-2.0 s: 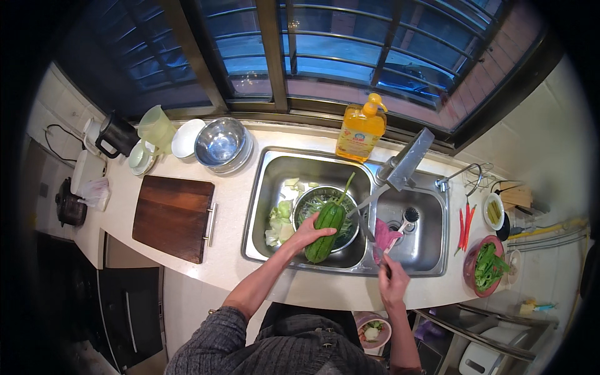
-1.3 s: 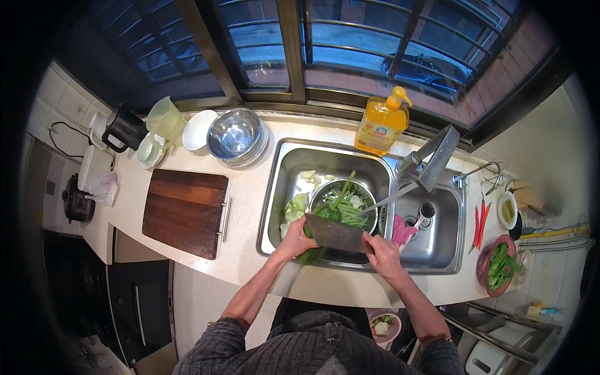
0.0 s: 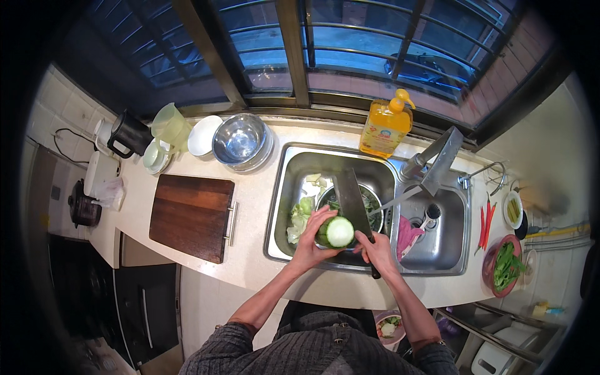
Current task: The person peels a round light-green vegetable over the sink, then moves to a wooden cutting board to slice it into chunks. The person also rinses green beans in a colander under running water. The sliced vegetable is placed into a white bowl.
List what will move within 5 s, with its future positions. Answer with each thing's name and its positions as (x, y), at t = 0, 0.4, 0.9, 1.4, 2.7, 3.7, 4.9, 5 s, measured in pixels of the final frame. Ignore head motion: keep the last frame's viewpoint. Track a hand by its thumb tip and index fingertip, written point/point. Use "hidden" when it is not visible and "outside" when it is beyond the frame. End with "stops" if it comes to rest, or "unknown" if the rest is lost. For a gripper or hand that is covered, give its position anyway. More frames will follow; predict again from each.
green gourd: (336, 232) (348, 238) (367, 208) (366, 209) (330, 223) (320, 219) (315, 228) (316, 229)
steel cleaver with black handle: (352, 202) (357, 194) (386, 176) (390, 212) (327, 226) (314, 241) stops
left hand: (340, 249)/(336, 216) (340, 250)/(354, 223) (354, 203)/(361, 200) (357, 192)/(369, 195) (314, 214)/(325, 209) (304, 216)/(319, 213) (302, 234)/(309, 227) (302, 234)/(310, 227)
right hand: (357, 233)/(358, 241) (358, 224)/(357, 230) (378, 216)/(383, 215) (391, 223)/(395, 208) (364, 240)/(357, 219) (350, 261)/(347, 242) (354, 256)/(347, 233) (354, 255)/(347, 231)

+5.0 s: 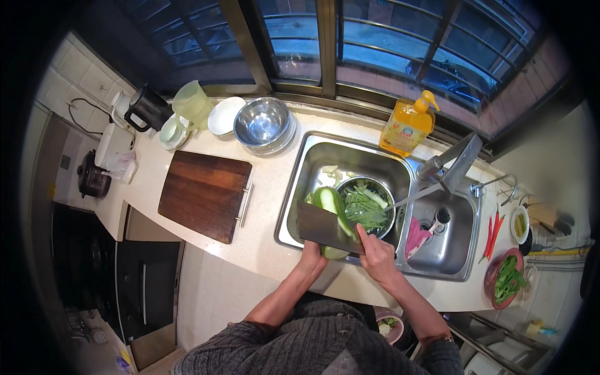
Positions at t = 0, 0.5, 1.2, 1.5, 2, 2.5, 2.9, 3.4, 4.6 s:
green gourd: (330, 217) (335, 234) (331, 213) (335, 208) (329, 211) (335, 224) (333, 233) (323, 219) (329, 215)
steel cleaver with black handle: (330, 230) (349, 198) (343, 215) (324, 232) (329, 243) (331, 227) (348, 192) (362, 194) (326, 247)
left hand: (316, 221)/(324, 216) (320, 224)/(341, 225) (319, 202)/(336, 201) (322, 202)/(341, 203) (320, 207)/(335, 210) (324, 222)/(330, 218) (323, 222)/(341, 223) (317, 208)/(333, 208) (320, 204)/(342, 206)
right hand: (365, 247)/(362, 222) (364, 216)/(362, 206) (367, 250)/(368, 231) (360, 255)/(356, 234) (368, 255)/(364, 236) (367, 246)/(366, 232) (368, 216)/(368, 208) (371, 229)/(377, 226) (368, 255)/(365, 244)

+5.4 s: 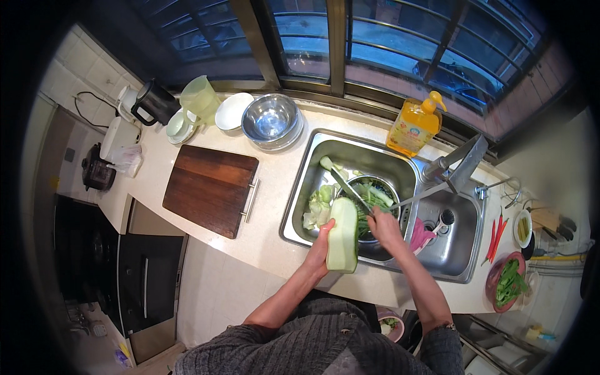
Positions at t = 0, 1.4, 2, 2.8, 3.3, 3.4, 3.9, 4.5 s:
green gourd: (342, 235) (338, 214) (339, 217) (334, 217) (339, 204) (341, 206) (338, 215) (338, 211)
steel cleaver with black handle: (352, 192) (334, 241) (337, 233) (392, 179) (343, 230) (335, 238) (343, 237) (334, 240)
left hand: (328, 218)/(349, 223) (324, 203)/(345, 208) (328, 206)/(340, 205) (323, 203)/(346, 204) (330, 195)/(351, 203) (333, 195)/(353, 205) (328, 203)/(346, 207) (335, 201)/(352, 205)
right hand: (368, 218)/(374, 213) (370, 264)/(368, 244) (371, 251)/(370, 238) (395, 202)/(398, 207) (370, 260)/(374, 241) (368, 265)/(371, 243) (373, 264)/(373, 241) (373, 260)/(370, 238)

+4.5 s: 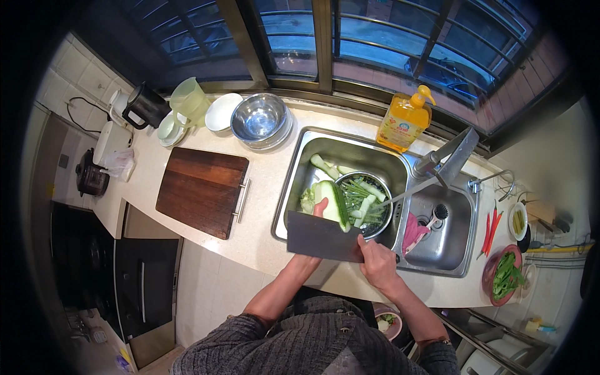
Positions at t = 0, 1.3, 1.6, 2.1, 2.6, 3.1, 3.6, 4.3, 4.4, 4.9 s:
green gourd: (328, 208) (337, 221) (339, 219) (339, 218) (334, 214) (333, 206) (332, 211) (330, 220) (332, 222) (331, 209)
steel cleaver with black handle: (325, 238) (380, 213) (327, 216) (363, 197) (387, 169) (323, 234) (329, 235) (360, 203) (378, 206) (331, 221)
left hand: (325, 199)/(342, 203) (349, 224)/(342, 207) (343, 230)/(341, 212) (344, 234)/(334, 202) (323, 196)/(344, 199) (320, 197)/(339, 202) (322, 204)/(338, 204) (320, 201)/(337, 202) (323, 203)/(341, 205) (321, 193)/(338, 195)
right hand: (365, 256)/(361, 235) (379, 221)/(382, 208) (371, 237)/(365, 215) (377, 224)/(381, 218) (385, 199)/(387, 207) (362, 259)/(362, 234) (368, 253)/(365, 232) (376, 225)/(377, 215) (381, 222)/(384, 218) (363, 249)/(362, 231)

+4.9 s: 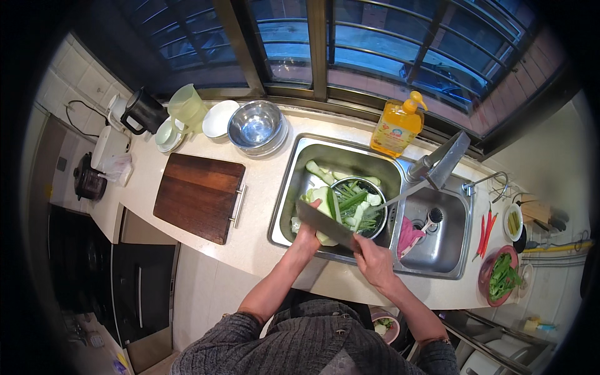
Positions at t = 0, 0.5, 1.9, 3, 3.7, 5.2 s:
green gourd: (326, 214) (324, 216) (336, 209) (340, 234) (317, 228) (220, 225)
steel cleaver with black handle: (326, 225) (320, 237) (342, 210) (330, 213) (368, 197) (205, 204)
left hand: (316, 198)/(332, 200) (319, 216)/(325, 208) (325, 197)/(341, 198) (329, 222)/(347, 223) (305, 213)/(333, 215) (205, 218)/(236, 205)
right hand: (358, 253)/(356, 235) (362, 247)/(356, 229) (368, 243)/(367, 220) (371, 235)/(362, 211) (401, 219)/(393, 198) (248, 219)/(238, 201)

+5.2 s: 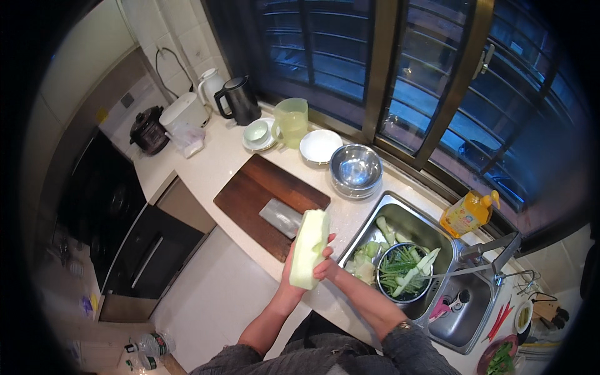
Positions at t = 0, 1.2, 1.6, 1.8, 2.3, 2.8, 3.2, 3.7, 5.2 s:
green gourd: (309, 248) (425, 279) (460, 304) (474, 302) (476, 299) (477, 304) (479, 302) (471, 302) (249, 204)
left hand: (296, 236)/(333, 237) (424, 265)/(434, 273) (464, 290)/(467, 302) (478, 290)/(480, 299) (480, 289)/(477, 286) (482, 306)/(473, 306) (488, 298)/(484, 299) (478, 305)/(472, 303) (254, 203)/(247, 203)
right hand: (324, 250)/(322, 230) (467, 274)/(475, 266) (490, 287)/(496, 279) (489, 287)/(494, 277) (492, 291)/(483, 287) (487, 292)/(484, 287) (494, 291)/(492, 285) (488, 286)/(492, 282) (299, 247)/(304, 225)

